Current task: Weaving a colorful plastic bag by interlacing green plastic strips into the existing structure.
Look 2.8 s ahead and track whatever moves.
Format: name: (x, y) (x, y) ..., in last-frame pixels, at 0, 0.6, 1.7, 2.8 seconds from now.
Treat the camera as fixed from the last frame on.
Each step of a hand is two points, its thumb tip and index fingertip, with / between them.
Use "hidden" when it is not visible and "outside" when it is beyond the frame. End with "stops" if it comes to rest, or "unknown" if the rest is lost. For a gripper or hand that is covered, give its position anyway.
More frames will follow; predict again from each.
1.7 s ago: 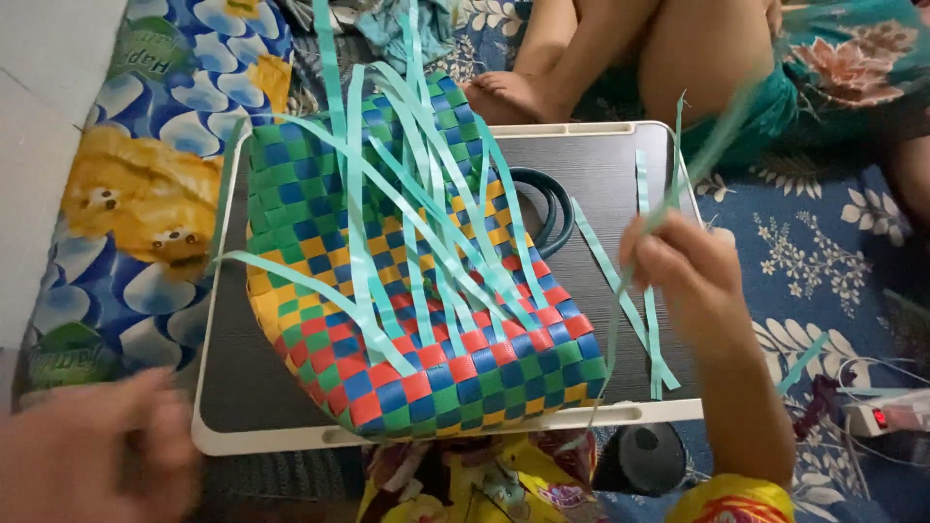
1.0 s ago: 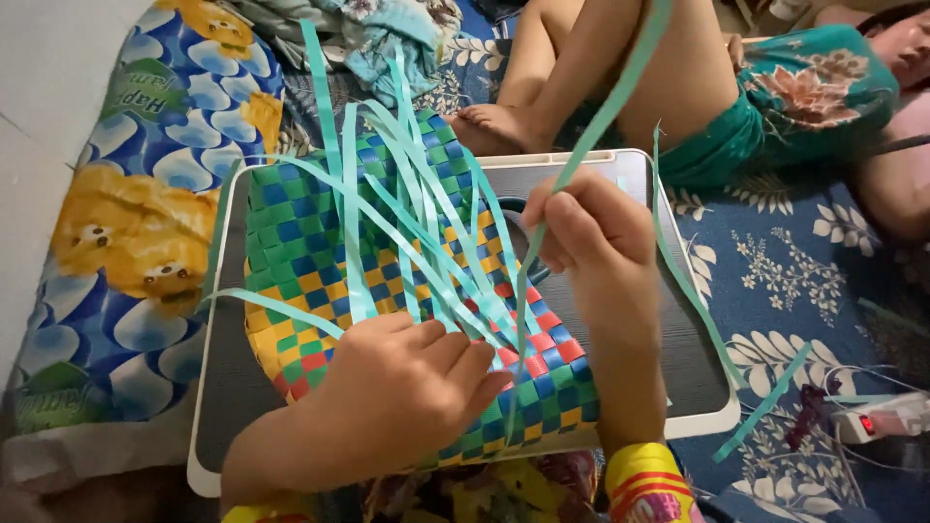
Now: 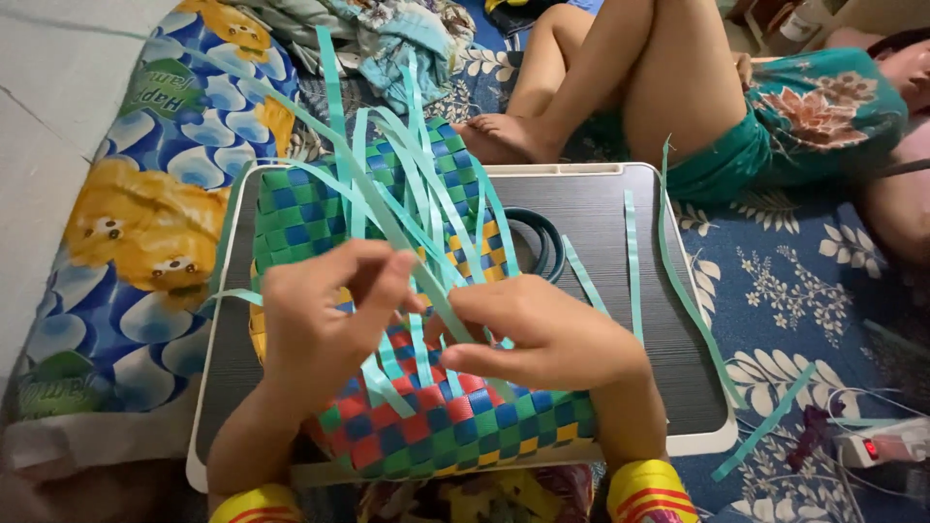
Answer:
colorful woven plastic bag: (414, 308) (414, 308) (414, 308) (414, 276)
long mint green plastic strip: (389, 225) (358, 188) (602, 229) (648, 346)
left hand: (409, 261)/(420, 277) (383, 215)/(390, 241) (472, 317)/(459, 294) (459, 444)/(501, 411)
right hand: (448, 352)/(463, 353) (463, 332)/(507, 332) (576, 241)/(569, 251) (529, 258)/(535, 272)

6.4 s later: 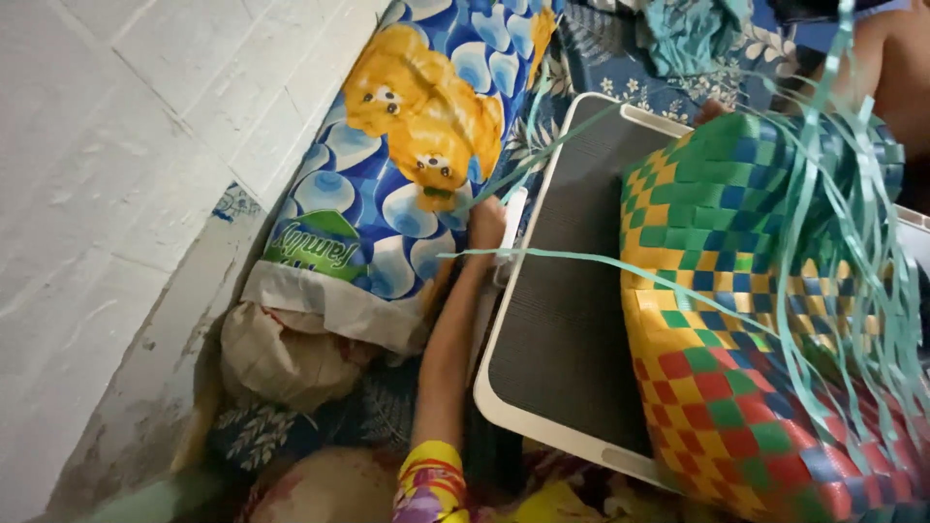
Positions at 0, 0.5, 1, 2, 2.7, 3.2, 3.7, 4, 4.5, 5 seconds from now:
mint green plastic strip: (520, 171) (453, 154) (331, 141) outside outside outside outside outside outside outside
left hand: (504, 207)/(499, 204) (411, 189)/(410, 191) (324, 202)/(346, 196) outside unknown

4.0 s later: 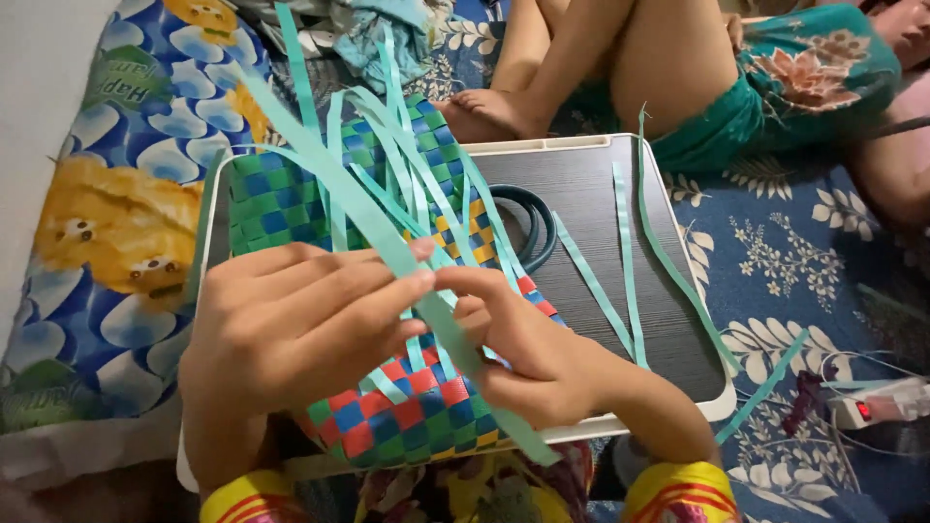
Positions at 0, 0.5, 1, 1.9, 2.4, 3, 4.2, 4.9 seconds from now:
mint green plastic strip: (392, 250) (229, 213) (307, 173) (537, 190) (493, 204) (473, 184) (458, 192) (459, 203)
left hand: (423, 327)/(428, 288) (298, 255)/(284, 234) (345, 250)/(333, 198) (436, 460)/(476, 420) (422, 485)/(484, 481) (427, 474)/(485, 480) (432, 483)/(491, 485) (439, 487)/(492, 489)
right hand: (474, 361)/(423, 280) (442, 373)/(431, 378) (466, 335)/(473, 338) (533, 259)/(542, 263) (514, 291)/(537, 283) (516, 285)/(503, 267) (516, 283)/(496, 266) (613, 199)/(611, 187)

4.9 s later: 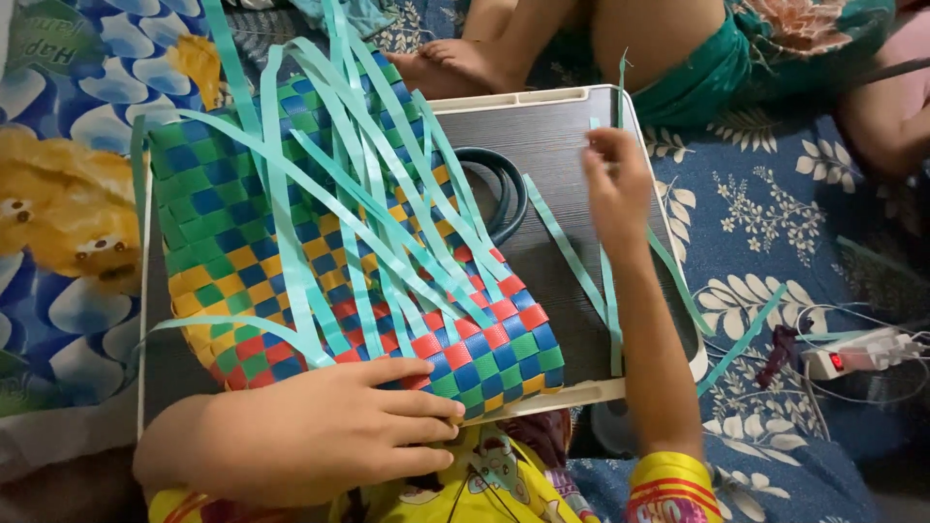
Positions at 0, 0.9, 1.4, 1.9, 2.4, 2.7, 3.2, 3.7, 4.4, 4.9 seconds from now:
colorful woven plastic bag: (349, 254) (344, 260) (344, 266) (353, 276) stops
mint green plastic strip: (577, 269) (578, 276) (572, 238) (552, 143) (324, 175) (346, 200) (282, 185) (340, 184) (186, 240) (228, 219)
curved mint green plastic strip: (247, 321) (247, 321) (247, 321) (247, 321) (247, 321) (247, 321) (247, 321) (257, 301) (271, 273) (164, 148)
left hand: (396, 470)/(451, 468) (394, 471)/(447, 467) (392, 475)/(448, 470) outside/(413, 501) (437, 337)/(395, 262) (364, 250)/(335, 297) (319, 206)/(365, 215) (328, 340)/(358, 284) (209, 235)/(202, 283) (290, 189)/(242, 222)
right hand: (584, 157)/(582, 143) (540, 232)/(558, 235) (559, 212)/(567, 218) (564, 145)/(565, 153) (359, 171)/(375, 130) (350, 207)/(358, 164) (375, 302)/(368, 291) (368, 325)/(360, 313) (250, 420)/(252, 408) (274, 401)/(280, 391)

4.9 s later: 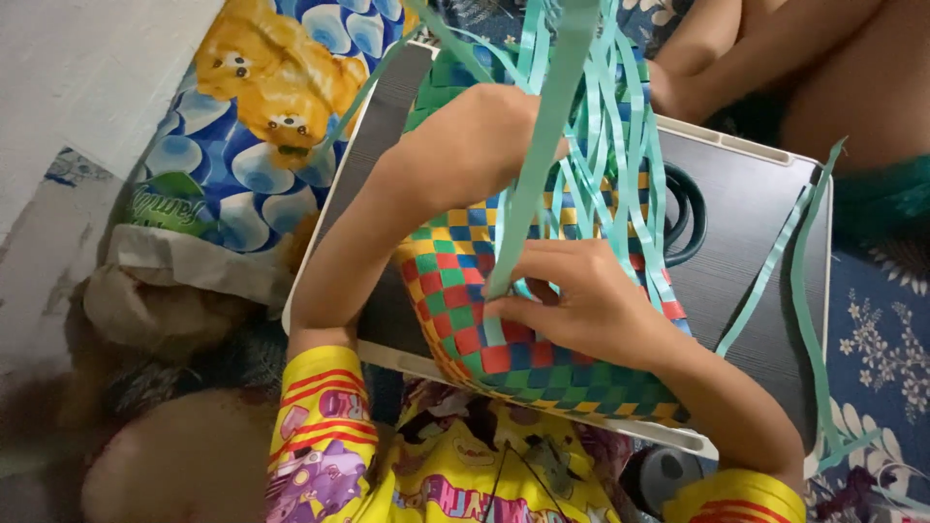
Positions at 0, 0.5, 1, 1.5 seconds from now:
mint green plastic strip: (545, 138) (565, 154) (678, 197) (549, 139)
curved mint green plastic strip: (465, 58) (476, 66) (476, 67) (331, 84)
left hand: (557, 135)/(516, 147) (581, 146)/(552, 168) (546, 174)/(542, 171) (470, 126)/(477, 142)
right hand: (486, 309)/(491, 303) (486, 329)/(485, 313) (484, 331)/(483, 323) (491, 349)/(489, 335)

